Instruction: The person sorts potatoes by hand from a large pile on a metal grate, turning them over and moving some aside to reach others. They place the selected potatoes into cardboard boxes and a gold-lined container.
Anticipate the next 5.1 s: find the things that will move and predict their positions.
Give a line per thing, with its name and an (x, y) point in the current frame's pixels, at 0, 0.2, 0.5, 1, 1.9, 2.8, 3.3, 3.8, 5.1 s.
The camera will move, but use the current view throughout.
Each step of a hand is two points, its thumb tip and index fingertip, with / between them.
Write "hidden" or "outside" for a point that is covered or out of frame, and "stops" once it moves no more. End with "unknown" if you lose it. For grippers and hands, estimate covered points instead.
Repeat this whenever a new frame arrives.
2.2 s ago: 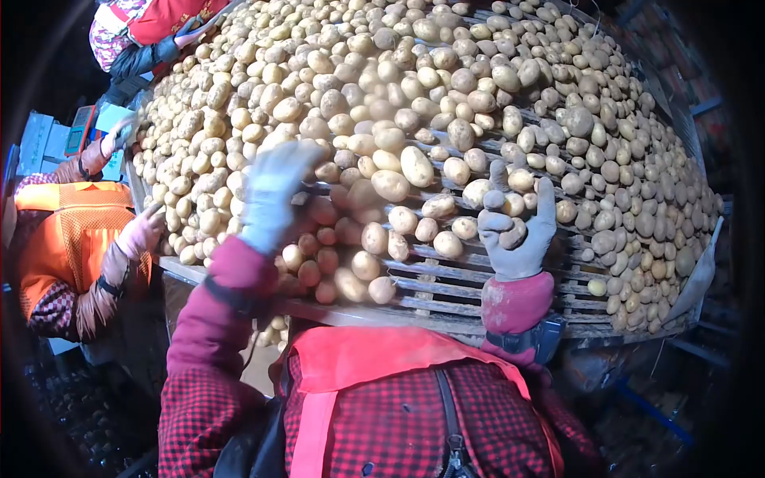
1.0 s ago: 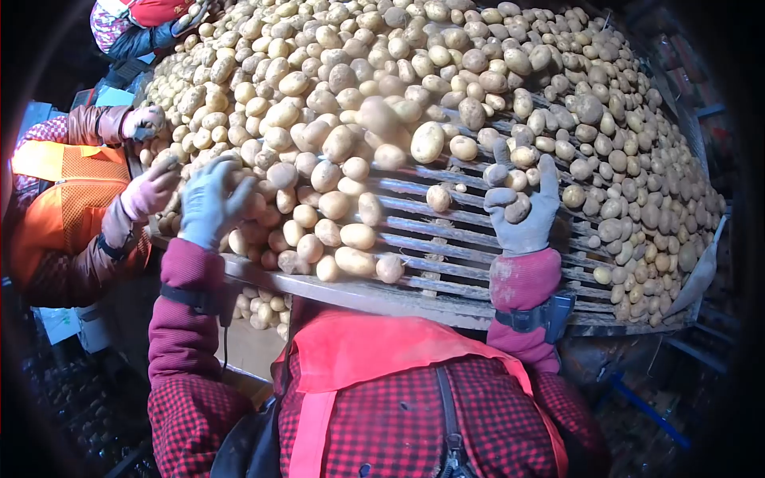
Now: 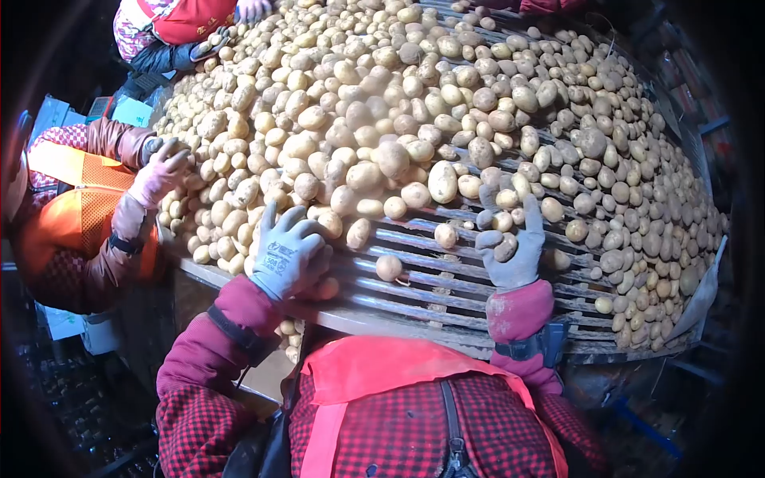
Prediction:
handful of small potatoes: (504, 222) (502, 225) (512, 224) (507, 223) (499, 224) (356, 310) (324, 340) (320, 351) (256, 336)
greenish-yellow potato: hidden hidden hidden hidden hidden (250, 373) (254, 413) (307, 462) (175, 418)
pale oval potato: hidden hidden hidden hidden hidden (274, 393) (277, 423) (321, 462) hidden
left hand: (323, 251)/(319, 248) (333, 211)/(332, 193) (407, 179)/(413, 153) (444, 185)/(444, 175) (439, 205)/(447, 183) (257, 373)/(241, 353) (251, 415)/(246, 398) (297, 472)/(300, 460) (176, 424)/(181, 418)
right hand: (531, 198)/(505, 189) (530, 201)/(503, 190) (541, 199)/(512, 188) (535, 195)/(503, 182) (525, 194)/(497, 186) (344, 274)/(322, 277) (300, 311)/(290, 317) (299, 323)/(287, 342) (233, 309)/(238, 321)

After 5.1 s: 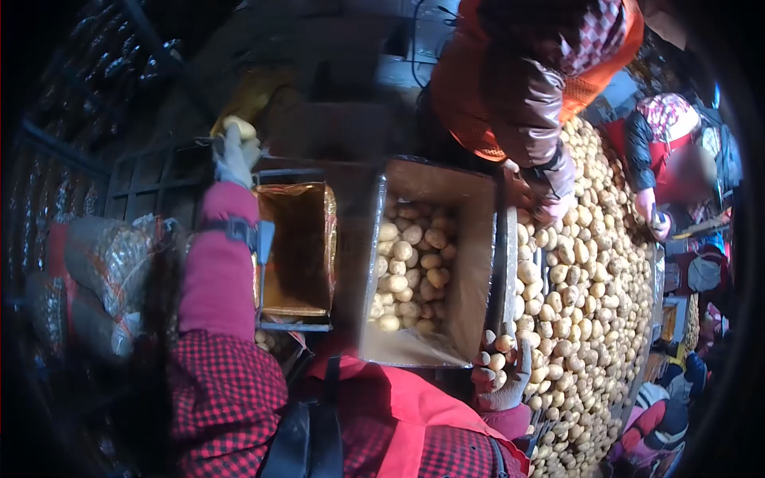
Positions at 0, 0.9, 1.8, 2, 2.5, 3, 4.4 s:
handful of small potatoes: (498, 361) (534, 432) (535, 451) (533, 450) (543, 452) (532, 449) (531, 449)
left hand: (233, 134)/(237, 135) (514, 390)/(550, 385) (564, 363)/(580, 358) (581, 335)/(593, 334) (604, 387)/(616, 390) (607, 391)/(612, 389) (592, 370)/(599, 372)
right hand: (526, 340)/(502, 332) (543, 431)/(550, 408) (551, 450)/(549, 433) (548, 449)/(544, 440) (555, 454)/(555, 440) (543, 451)/(541, 436) (545, 452)/(544, 438)

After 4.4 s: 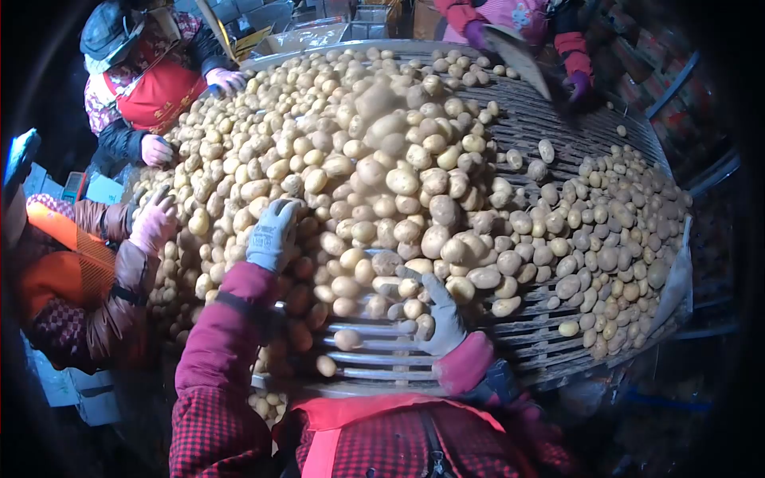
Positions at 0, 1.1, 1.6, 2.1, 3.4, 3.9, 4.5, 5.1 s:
handful of small potatoes: (415, 308) (389, 331) (331, 414) (324, 428) (379, 324) (385, 321) (387, 319) (368, 334)
tan potato: hidden (250, 361) (259, 457) outside hidden hidden hidden hidden
left hand: (296, 221)/(301, 203) (263, 370)/(240, 338) (255, 466)/(254, 452) outside (243, 225)/(245, 199) (302, 277)/(311, 247) (363, 241)/(364, 225) (220, 331)/(225, 311)
right hand: (429, 277)/(405, 279) (391, 301)/(366, 298) (309, 389)/(298, 401) (297, 410)/(293, 420) (392, 289)/(363, 289) (400, 283)/(369, 282) (403, 284)/(376, 285) (370, 298)/(349, 306)

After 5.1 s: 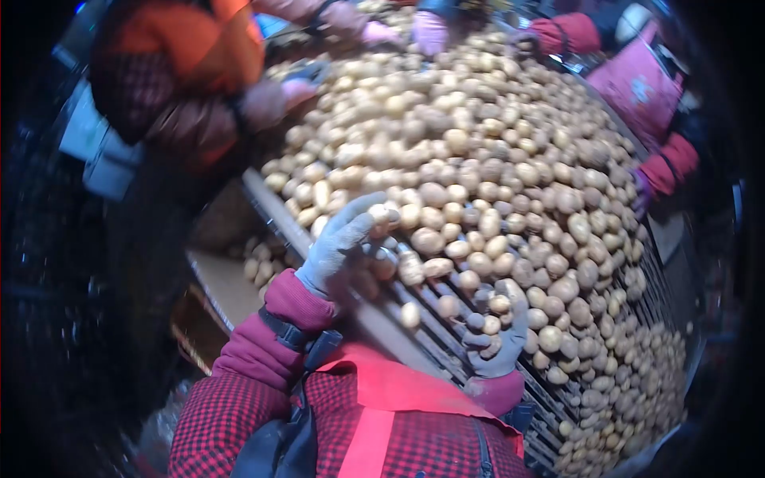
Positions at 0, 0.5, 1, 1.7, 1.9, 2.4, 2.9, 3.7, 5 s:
handful of small potatoes: (494, 324) (455, 333) (427, 342) (508, 304) (514, 301) (507, 307) (510, 307) (521, 303) (513, 303)
round pale potato: (381, 219) (239, 313) hidden hidden hidden hidden hidden hidden hidden
left hand: (376, 217)/(385, 200) (241, 316)/(226, 299) (239, 408)/(230, 405) (513, 214)/(539, 191) (543, 189)/(551, 179) (515, 128)/(522, 121) (525, 128)/(529, 115) (593, 247)/(611, 233) (528, 203)/(545, 193)
right hand: (518, 297)/(501, 290) (481, 303)/(453, 294) (446, 310)/(429, 310) (539, 282)/(513, 264) (540, 281)/(519, 265) (530, 291)/(508, 280) (534, 291)/(509, 278) (547, 283)/(523, 267) (534, 287)/(519, 272)

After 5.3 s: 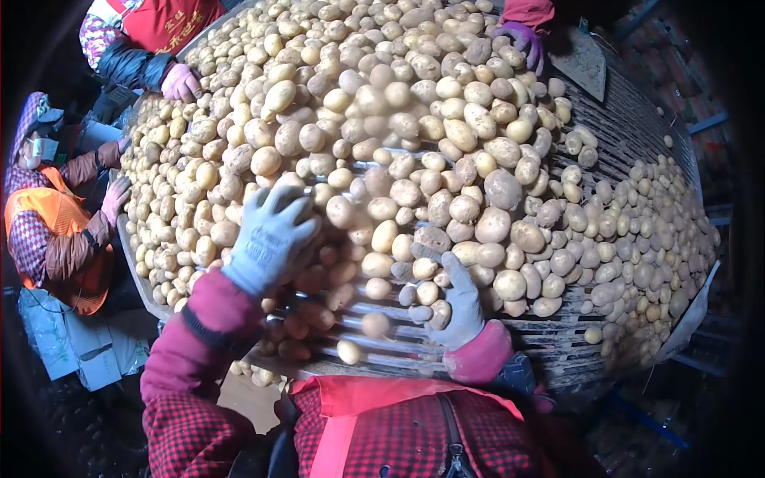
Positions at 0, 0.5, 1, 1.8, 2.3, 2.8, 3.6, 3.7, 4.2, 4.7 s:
handful of small potatoes: (429, 293) (438, 300) (450, 291) (440, 298) (445, 296) (443, 298) (440, 312) (445, 312) (437, 308) (434, 301)
left hand: (311, 238)/(316, 221) (330, 137)/(337, 113) (305, 78)/(313, 57) (298, 80)/(302, 63) (335, 265)/(348, 237) (294, 189)/(294, 169) (339, 213)/(334, 203) (346, 210)/(338, 204) (351, 214)/(362, 193) (393, 144)/(401, 120)
right hand: (447, 257)/(418, 259) (464, 261)/(427, 259) (476, 256)/(432, 260) (460, 266)/(428, 264) (471, 257)/(429, 255) (465, 262)/(427, 256) (468, 270)/(428, 264) (470, 272)/(430, 264) (462, 281)/(426, 265) (462, 267)/(426, 261)

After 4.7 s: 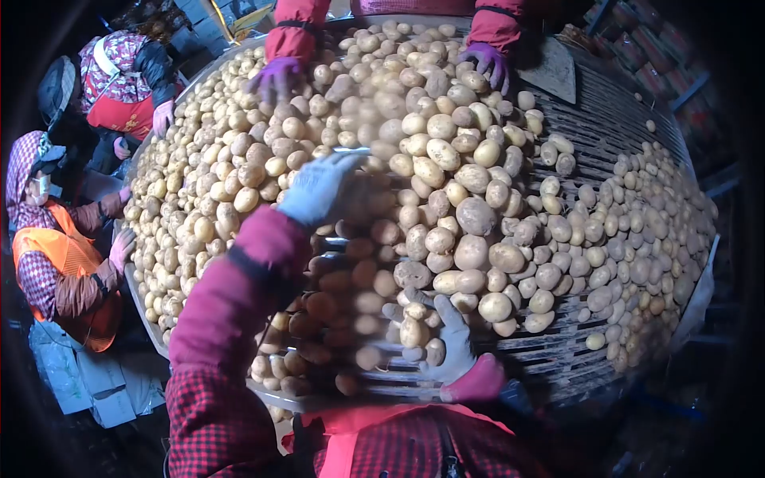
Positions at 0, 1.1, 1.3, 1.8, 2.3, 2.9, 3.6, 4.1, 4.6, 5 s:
handful of small potatoes: (417, 331) (410, 334) (414, 335) (406, 330) (417, 338) (432, 340) (427, 345) (423, 348) (443, 355) (442, 352)
small oblong potato: (410, 332) (402, 334) (407, 338) (396, 330) (405, 340) (419, 340) (415, 346) (412, 351) (433, 358) (430, 353)
small round potato: hidden hidden hidden hidden (435, 338) (450, 342) hidden hidden hidden hidden
left hand: (363, 189)/(369, 164) (351, 232)/(355, 204) (340, 197)/(342, 188) (337, 219)/(345, 202) (332, 241)/(337, 216) (329, 221)/(331, 212) (439, 356)/(455, 329) (371, 241)/(371, 212) (301, 227)/(300, 216) (346, 229)/(349, 207)
right hand: (440, 296)/(406, 295) (426, 304)/(402, 294) (428, 304)/(404, 296) (416, 314)/(400, 290) (431, 300)/(398, 300) (441, 309)/(412, 304) (434, 333)/(417, 317) (441, 313)/(414, 309) (451, 318)/(418, 319) (456, 312)/(419, 316)

